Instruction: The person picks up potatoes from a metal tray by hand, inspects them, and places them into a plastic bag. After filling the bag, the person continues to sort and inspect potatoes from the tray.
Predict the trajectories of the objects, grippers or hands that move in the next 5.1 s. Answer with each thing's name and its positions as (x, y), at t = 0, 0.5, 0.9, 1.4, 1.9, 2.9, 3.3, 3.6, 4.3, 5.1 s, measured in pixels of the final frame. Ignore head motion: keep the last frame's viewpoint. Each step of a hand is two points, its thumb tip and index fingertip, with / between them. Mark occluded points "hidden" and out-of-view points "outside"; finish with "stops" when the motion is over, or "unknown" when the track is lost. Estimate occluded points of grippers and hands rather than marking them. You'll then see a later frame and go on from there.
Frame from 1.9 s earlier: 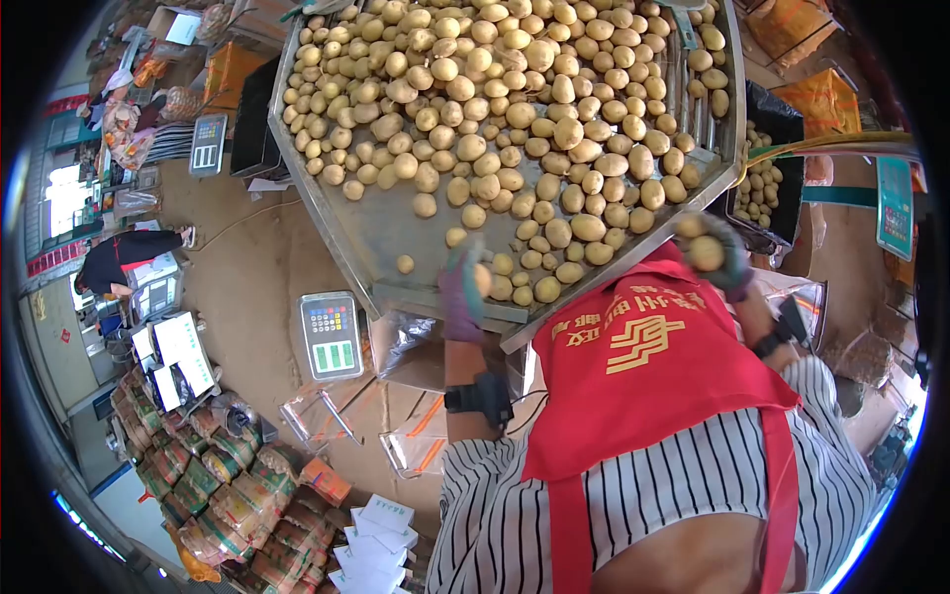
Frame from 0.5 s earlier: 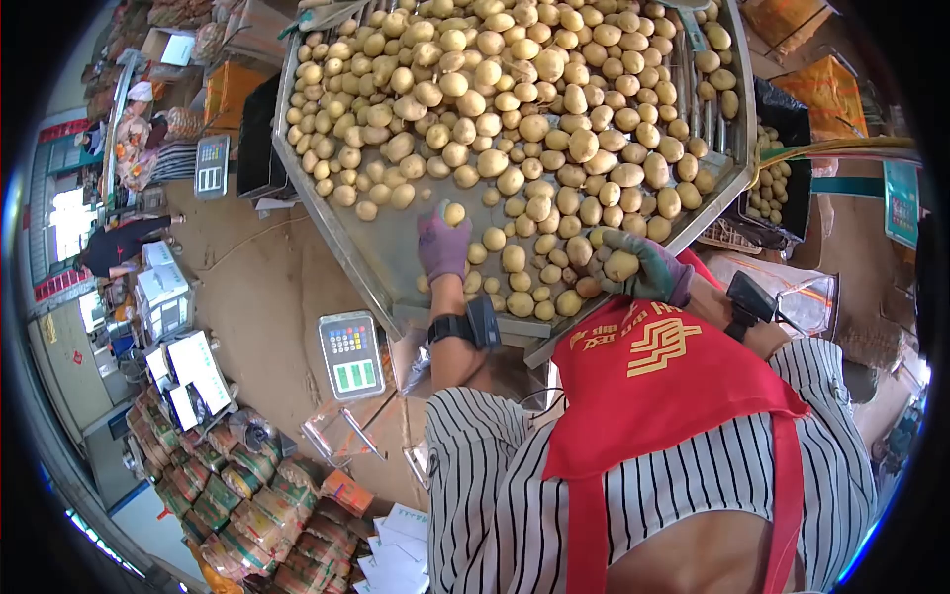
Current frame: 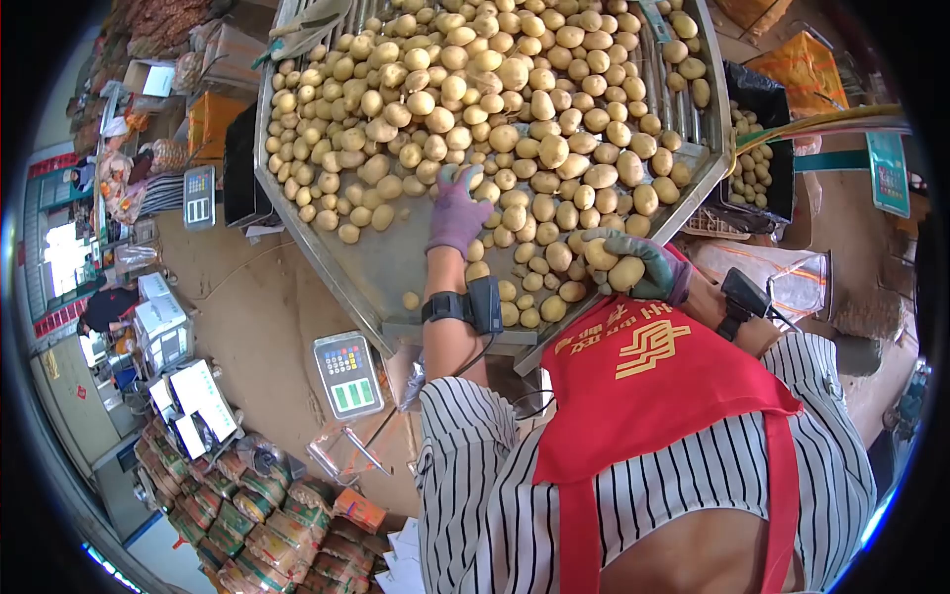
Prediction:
handful of yellow potatoes: (615, 264) (651, 251) (677, 245) (745, 239) (731, 236) hidden hidden hidden hidden hidden
handful of large yellow potatoes: (478, 187) (532, 240) (602, 243) (641, 237) (659, 241) (715, 253) (692, 248) (702, 240) hidden hidden
left hand: (489, 200)/(473, 165) (535, 236)/(528, 213) (558, 215)/(608, 217) (602, 203)/(652, 213) (630, 205)/(667, 220) (719, 277)/(713, 209) (711, 215)/(706, 207) (688, 200)/(706, 211) (604, 225)/(613, 220) (484, 318)/(470, 306)
right hand: (612, 242)/(586, 242) (656, 227)/(632, 222) (687, 225)/(652, 223) (766, 218)/(734, 215) (759, 224)/(730, 207) (745, 255)/(708, 226) (807, 217)/(776, 200) (747, 251)/(729, 229) (801, 272)/(791, 266) (589, 272)/(585, 232)

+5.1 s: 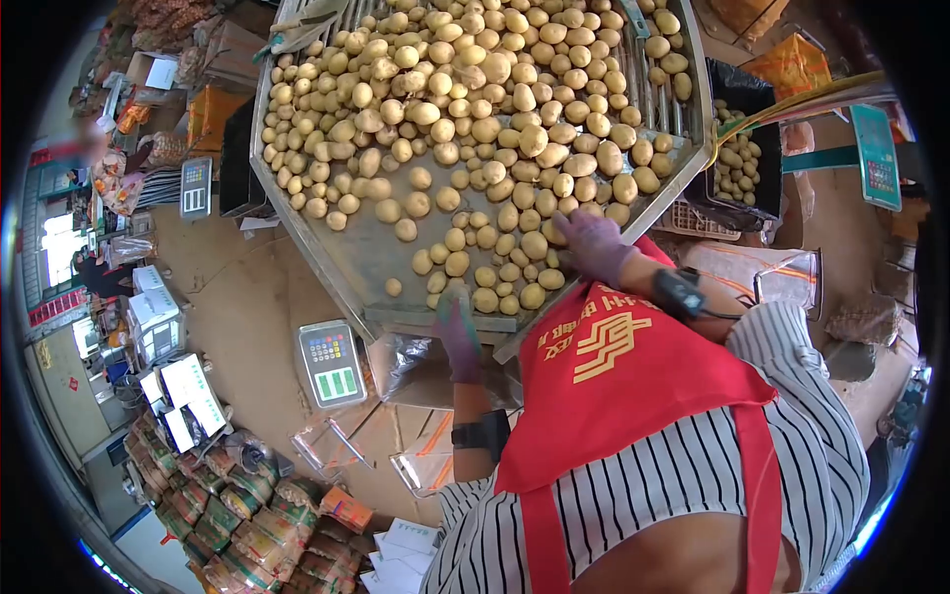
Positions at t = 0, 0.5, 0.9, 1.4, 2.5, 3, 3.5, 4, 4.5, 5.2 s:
oval yellow potato: (555, 230) (574, 236) (546, 259) (494, 352) hidden hidden hidden hidden hidden hidden
pair of yellow potatoes: hidden hidden hidden (513, 245) (551, 251) (628, 237) (583, 260) (619, 206) (557, 252) (597, 262)
pair of pale potatoes: hidden hidden hidden hidden hidden (456, 257) (469, 317) (509, 306) (518, 300) (552, 276)
left hand: (463, 304)/(450, 293) (494, 281)/(492, 267) (528, 265)/(533, 253) (511, 344)/(493, 331) (425, 404)/(419, 393) (470, 255)/(445, 244) (480, 308)/(471, 293) (505, 288)/(505, 276) (540, 300)/(522, 288) (553, 269)/(561, 250)
right hand: (567, 258)/(563, 220) (579, 202)/(560, 235) (571, 239)/(549, 239) (518, 260)/(507, 232) (531, 217)/(521, 236) (618, 207)/(606, 215) (569, 275)/(565, 269) (605, 229)/(603, 209) (565, 278)/(546, 252) (598, 244)/(579, 255)

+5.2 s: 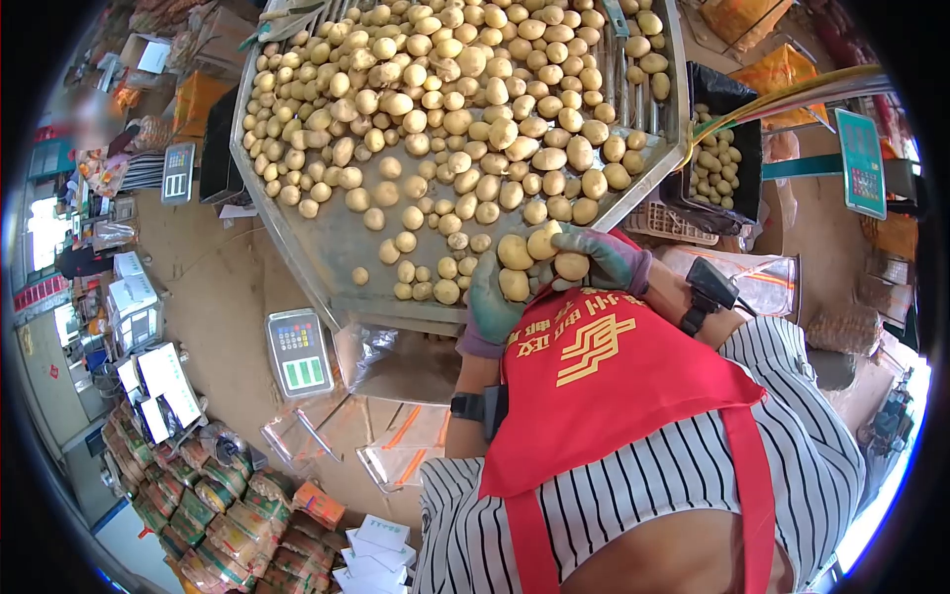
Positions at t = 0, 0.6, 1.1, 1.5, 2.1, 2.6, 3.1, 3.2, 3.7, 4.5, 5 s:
pair of yellow potatoes: (560, 254) (586, 247) (726, 312) hidden hidden hidden hidden hidden hidden hidden hidden
pair of pale potatoes: (514, 267) (527, 253) (749, 281) hidden hidden hidden hidden hidden hidden hidden hidden
round yellow potato: hidden hidden hidden (662, 188) (606, 185) (617, 200) (658, 219) (664, 238) (671, 242) (676, 234) (678, 229)
yellow potato: hidden hidden hidden hidden hidden hidden hidden hidden (597, 155) (644, 190) (625, 181)
left hand: (515, 260)/(524, 242) (530, 253)/(527, 234) (759, 295)/(758, 285) (687, 195)/(680, 184) (606, 195)/(607, 172) (596, 192)/(628, 196) (666, 235)/(655, 205) (634, 199)/(622, 174) (601, 176)/(590, 140) (641, 178)/(633, 180) (626, 183)/(613, 160)
right hand: (560, 235)/(541, 246) (599, 222)/(561, 231) (755, 311)/(740, 291) (760, 287)/(750, 281) (683, 203)/(663, 205) (645, 200)/(621, 188) (669, 201)/(656, 198) (675, 208)/(658, 214) (674, 210)/(652, 201) (722, 183)/(693, 174) (678, 192)/(654, 194)

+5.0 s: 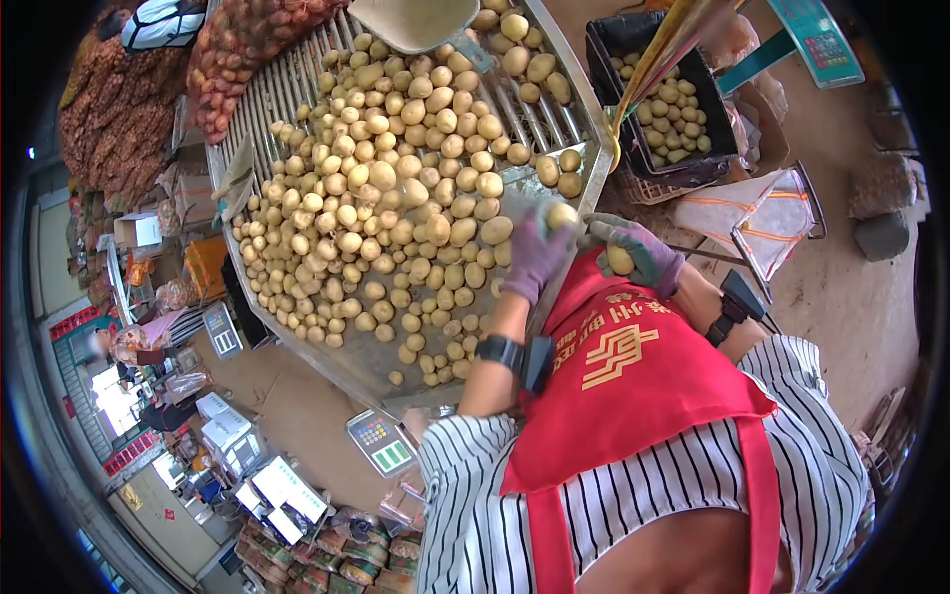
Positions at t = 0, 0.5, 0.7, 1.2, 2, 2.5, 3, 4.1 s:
round yellow potato: (619, 258) (627, 251) (634, 245) (654, 247) (660, 247) (682, 122) hidden hidden
yellow potato: (561, 218) (608, 221) (628, 214) (649, 216) (655, 215) (682, 97) hidden hidden
yellow potato: hidden (521, 199) (603, 231) (628, 234) (633, 233) (662, 108) hidden hidden
handful of large pale potatoes: hidden hidden hidden (437, 264) (505, 235) (559, 247) (534, 274) (558, 285)
left hand: (561, 223)/(542, 203) (536, 206)/(513, 185) (591, 228)/(578, 207) (453, 267)/(436, 253) (491, 225)/(513, 220) (523, 229)/(569, 230) (525, 252)/(538, 241) (547, 252)/(560, 250)
right hand: (601, 223)/(584, 230) (619, 200)/(590, 220) (641, 188)/(601, 206) (659, 190)/(628, 211) (664, 193)/(634, 211) (701, 117)/(672, 120) (586, 199)/(572, 198) (713, 176)/(682, 186)

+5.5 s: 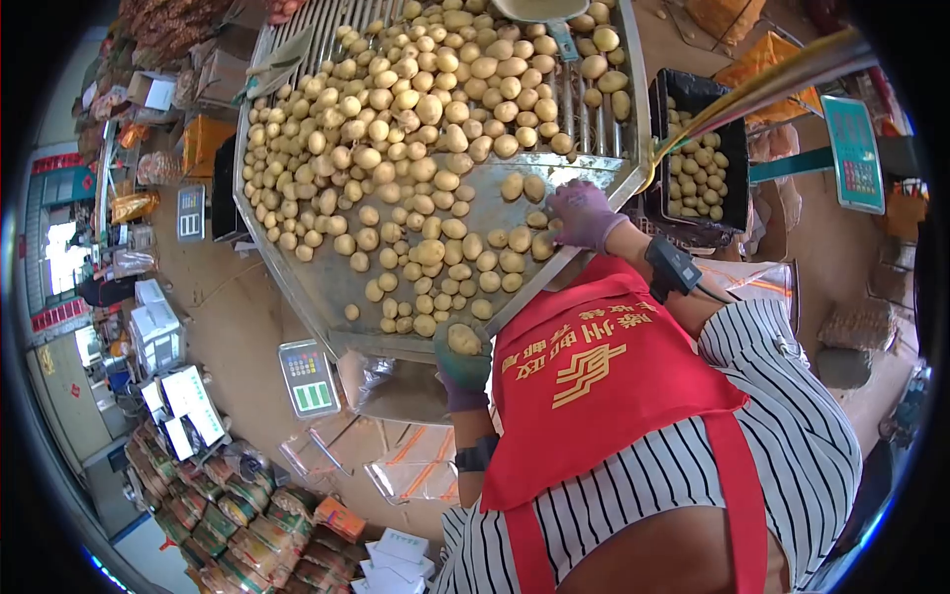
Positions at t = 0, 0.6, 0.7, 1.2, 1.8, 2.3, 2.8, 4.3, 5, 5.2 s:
pair of oval potatoes: (463, 340) (446, 327) (444, 326) (426, 257) (502, 268) (676, 262) hidden hidden hidden hidden
handful of brownish potatoes: (558, 223) (537, 189) (531, 194) (557, 246) (569, 257) (633, 267) (680, 275) (438, 325) (434, 490) hidden
left hand: (483, 329)/(455, 316) (414, 316)/(430, 303) (409, 314)/(425, 300) (443, 268)/(418, 239) (478, 256)/(508, 243) (682, 252)/(690, 248) (647, 225)/(650, 226) (441, 320)/(447, 300) (421, 498)/(420, 486) (378, 398)/(369, 390)
right hand: (556, 238)/(557, 211) (535, 198)/(539, 163) (532, 207)/(530, 173) (552, 223)/(539, 224) (588, 219)/(561, 226) (653, 245)/(637, 241) (689, 247)/(674, 247) (446, 337)/(438, 302) (471, 298)/(469, 289) (474, 293)/(472, 286)

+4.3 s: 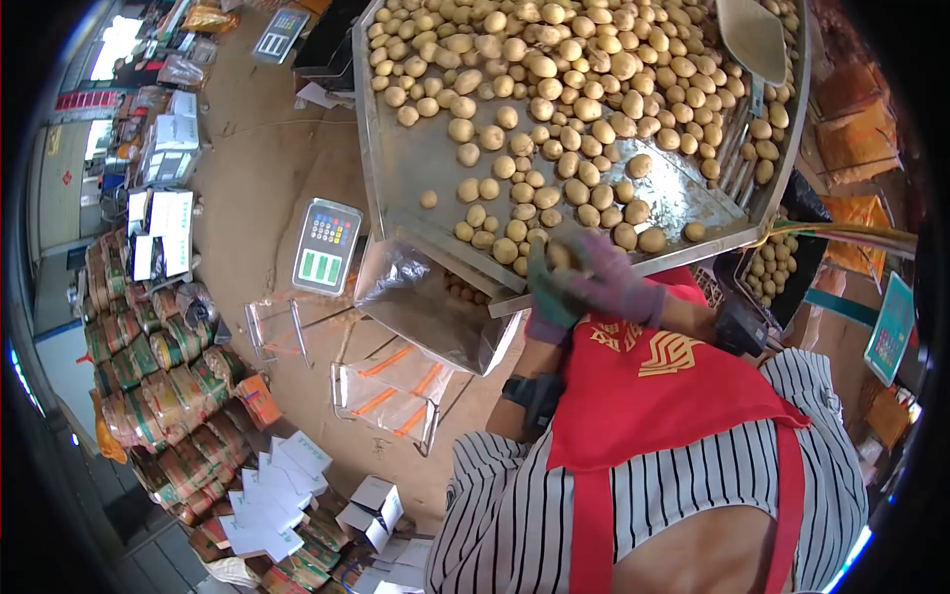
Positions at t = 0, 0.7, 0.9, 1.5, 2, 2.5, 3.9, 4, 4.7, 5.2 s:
handful of brownish potatoes: (561, 255) (401, 423) hidden hidden hidden hidden hidden hidden hidden hidden
handful of small potatoes: hidden hidden hidden hidden hidden hidden (515, 285) (513, 288) (485, 311) (333, 344)
left hand: (571, 252)/(582, 236) (384, 425)/(389, 413) (418, 301)/(412, 288) (553, 191)/(547, 173) (567, 153)/(569, 121) (574, 128)/(579, 108) (492, 259)/(512, 261) (491, 261)/(511, 263) (482, 292)/(484, 282) (314, 345)/(315, 339)
right hand: (568, 272)/(569, 234) (599, 248)/(595, 239) (604, 245)/(599, 238) (641, 251)/(638, 247) (639, 223)/(640, 213) (615, 194)/(617, 160) (574, 156)/(571, 134) (546, 181)/(534, 160) (491, 287)/(474, 257) (461, 303)/(436, 262)

